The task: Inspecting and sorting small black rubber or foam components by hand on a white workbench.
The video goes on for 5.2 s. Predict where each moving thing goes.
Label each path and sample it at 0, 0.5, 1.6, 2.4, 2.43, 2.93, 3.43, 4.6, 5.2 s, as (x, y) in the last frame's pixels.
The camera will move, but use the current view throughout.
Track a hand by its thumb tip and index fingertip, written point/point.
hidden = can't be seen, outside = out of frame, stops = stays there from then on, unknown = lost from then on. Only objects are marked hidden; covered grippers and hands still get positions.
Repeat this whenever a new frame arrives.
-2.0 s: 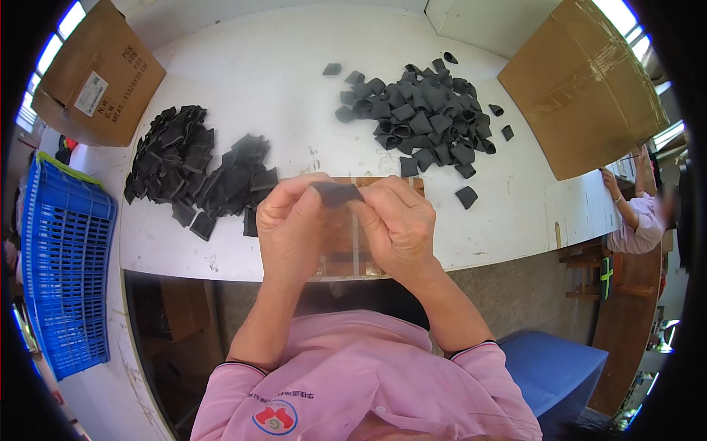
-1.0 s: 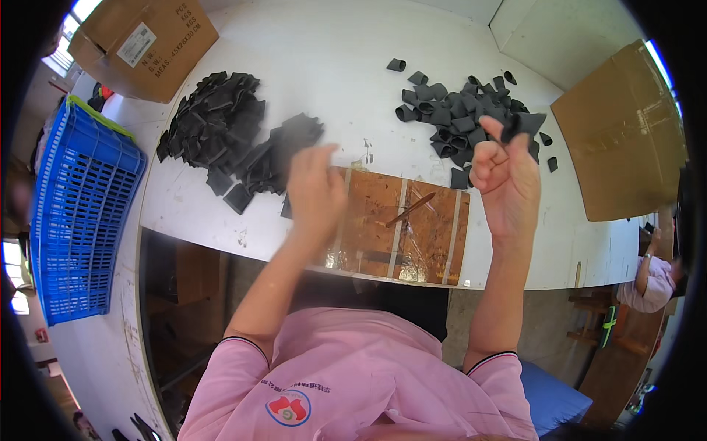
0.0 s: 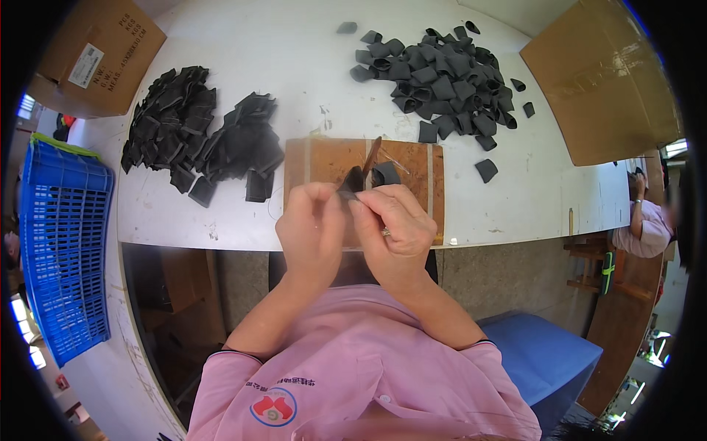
small black rubber sleeve: (351, 183) (362, 201) (366, 163) (393, 171) (385, 177) (366, 196) (436, 139) (367, 94) (367, 94)
small black rubber sleeve: hidden hidden hidden (263, 185) (263, 185) (263, 185) (263, 185) (368, 240) (350, 207)
left hand: (334, 197)/(332, 195) (355, 211)/(354, 193) (359, 151)/(368, 128) (351, 208)/(331, 165) (362, 215)/(343, 175) (364, 220)/(358, 217) (299, 207)/(298, 202) (345, 230)/(346, 228) (343, 223)/(340, 218)
right hand: (358, 207)/(361, 199) (383, 201)/(381, 197) (367, 172)/(390, 138) (413, 185)/(400, 205) (405, 189)/(391, 212) (389, 215)/(400, 202) (453, 150)/(453, 150) (368, 214)/(362, 218) (357, 223)/(360, 215)

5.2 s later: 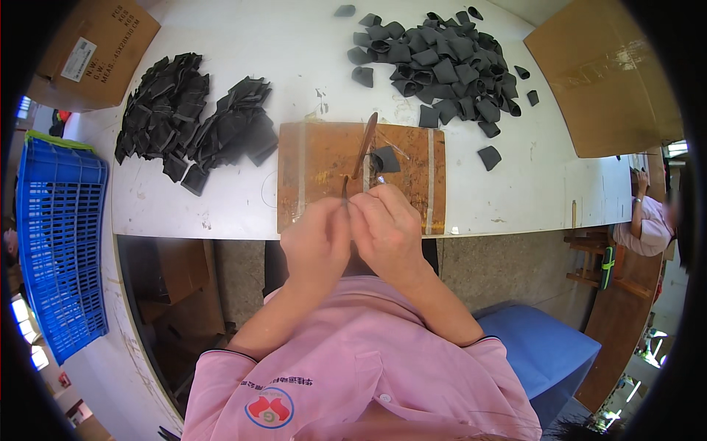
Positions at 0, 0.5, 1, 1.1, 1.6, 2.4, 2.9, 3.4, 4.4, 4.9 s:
small black rubber sleeve: (345, 193) (355, 203) (364, 146) (360, 140) (342, 125) (369, 126) (365, 111) (361, 101) stops
small black rubber sleeve: hidden hidden hidden hidden hidden hidden hidden (321, 157) (343, 169) (339, 172)
left hand: (338, 211)/(335, 205) (336, 197)/(334, 184) (328, 131)/(340, 111) (337, 130)/(331, 95) (301, 125)/(309, 108) (362, 136)/(356, 141) (272, 151)/(271, 146) (292, 152)/(296, 157) (344, 188)/(343, 182) (341, 188)/(341, 188)
right hand: (352, 210)/(355, 202) (371, 189)/(362, 202) (371, 117)/(369, 142) (377, 119)/(376, 127) (360, 152)/(384, 128) (379, 139)/(390, 139) (396, 155)/(383, 163) (336, 195)/(342, 187) (369, 188)/(360, 180) (363, 191)/(354, 183)

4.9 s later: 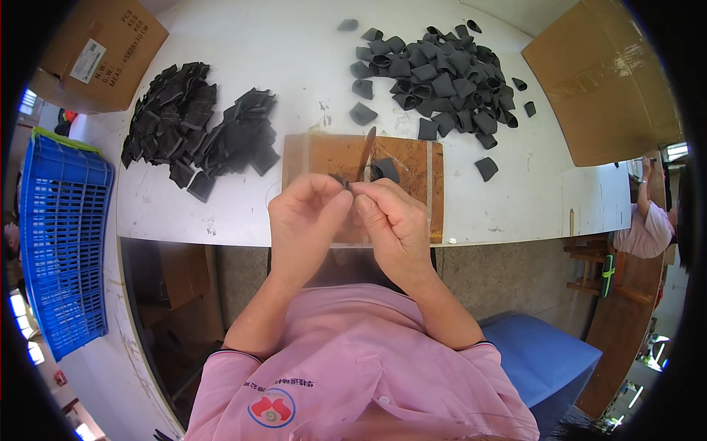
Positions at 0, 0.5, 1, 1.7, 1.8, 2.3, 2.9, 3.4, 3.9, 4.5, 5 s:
small black rubber sleeve: (341, 182) (345, 183) (360, 196) (368, 150) (373, 152) (343, 137) (347, 141) (369, 151) hidden hidden hidden
small black rubber sleeve: (264, 160) (264, 160) (264, 160) (264, 160) (264, 160) (264, 160) (264, 160) (264, 160) (269, 158) (337, 174) (352, 200)
left hand: (343, 197)/(343, 197) (341, 192)/(334, 187) (338, 188)/(336, 173) (347, 138)/(341, 92) (356, 146)/(361, 115) (316, 121)/(328, 110) (342, 148)/(346, 132) (358, 161)/(360, 179) (254, 178)/(260, 168) (321, 191)/(319, 185) (335, 194)/(333, 174)
right hand: (363, 200)/(355, 193) (358, 195)/(360, 185) (373, 184)/(371, 198) (383, 141)/(388, 133) (368, 161)/(387, 131) (357, 161)/(376, 131) (377, 163)/(382, 149) (378, 155)/(386, 150) (414, 148)/(395, 157) (343, 197)/(347, 184) (367, 186)/(362, 192)

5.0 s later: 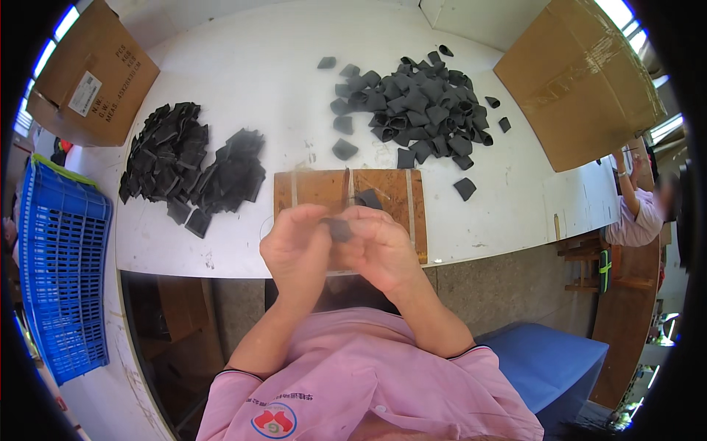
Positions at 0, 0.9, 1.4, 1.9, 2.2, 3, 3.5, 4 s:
small black rubber sleeve: (338, 229) (350, 189) (329, 186) (336, 183) (361, 174) hidden hidden hidden
small black rubber sleeve: hidden hidden hidden hidden hidden (304, 211) (355, 249) (345, 253)
left hand: (323, 225)/(320, 207) (331, 182)/(332, 167) (299, 184)/(305, 177) (315, 185)/(319, 175) (343, 197)/(342, 195) (291, 214)/(294, 215) (333, 239)/(335, 241) (330, 246)/(331, 249)
right hand: (351, 216)/(346, 222) (333, 210)/(356, 173) (341, 193)/(349, 182) (348, 192)/(354, 185) (377, 167)/(377, 169) (343, 235)/(336, 240) (342, 258)/(345, 246) (353, 263)/(352, 248)

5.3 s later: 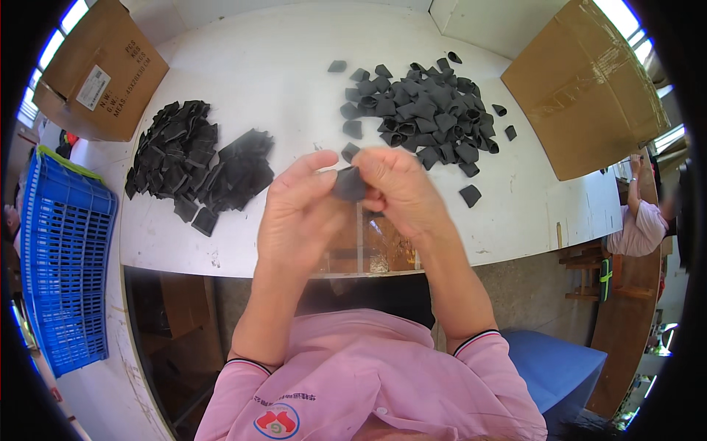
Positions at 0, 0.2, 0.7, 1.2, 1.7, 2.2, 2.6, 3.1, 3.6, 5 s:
small black rubber sleeve: hidden hidden hidden hidden hidden hidden (304, 200) (310, 203) (338, 218) (351, 188)
small black rubber sleeve: hidden hidden hidden hidden hidden (286, 163) (287, 179) (287, 179) (287, 179) hidden
left hand: (322, 182)/(332, 162) (336, 185)/(335, 161) (313, 177)/(323, 172) (314, 184)/(322, 182) (269, 158)/(265, 143) (296, 179)/(294, 175) (299, 218)/(299, 201) (301, 207)/(299, 204) (325, 234)/(324, 227) (334, 181)/(341, 170)
right hand: (363, 156)/(362, 186) (362, 169)/(358, 192) (344, 208)/(364, 181) (353, 194)/(363, 190) (402, 181)/(393, 177) (387, 225)/(380, 227) (375, 243)/(370, 245) (358, 250)/(358, 246) (350, 230)/(352, 225) (353, 208)/(368, 174)

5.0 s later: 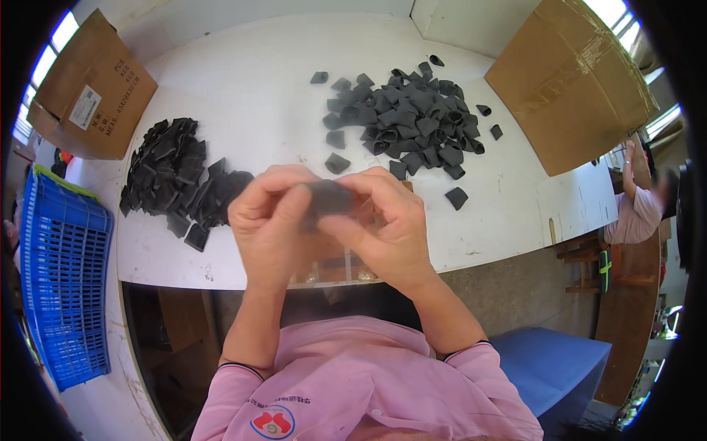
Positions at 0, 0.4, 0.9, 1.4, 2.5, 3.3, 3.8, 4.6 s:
small black rubber sleeve: (327, 200) (321, 200) (325, 193) hidden (347, 142) stops
small black rubber sleeve: hidden hidden hidden (270, 189) (323, 229) (324, 237) (323, 223) (315, 189)
left hand: (309, 194)/(315, 182) (297, 201)/(301, 190) (284, 184)/(286, 178) (273, 193)/(269, 186) (329, 248)/(327, 242) (316, 243)/(314, 218) (307, 217)/(315, 191) (283, 183)/(293, 176)
right hand: (330, 219)/(342, 184) (335, 205)/(339, 196) (339, 185)/(342, 186) (341, 237)/(334, 243) (336, 248)/(338, 235) (342, 237)/(345, 227) (348, 187)/(348, 219) (325, 210)/(341, 187)

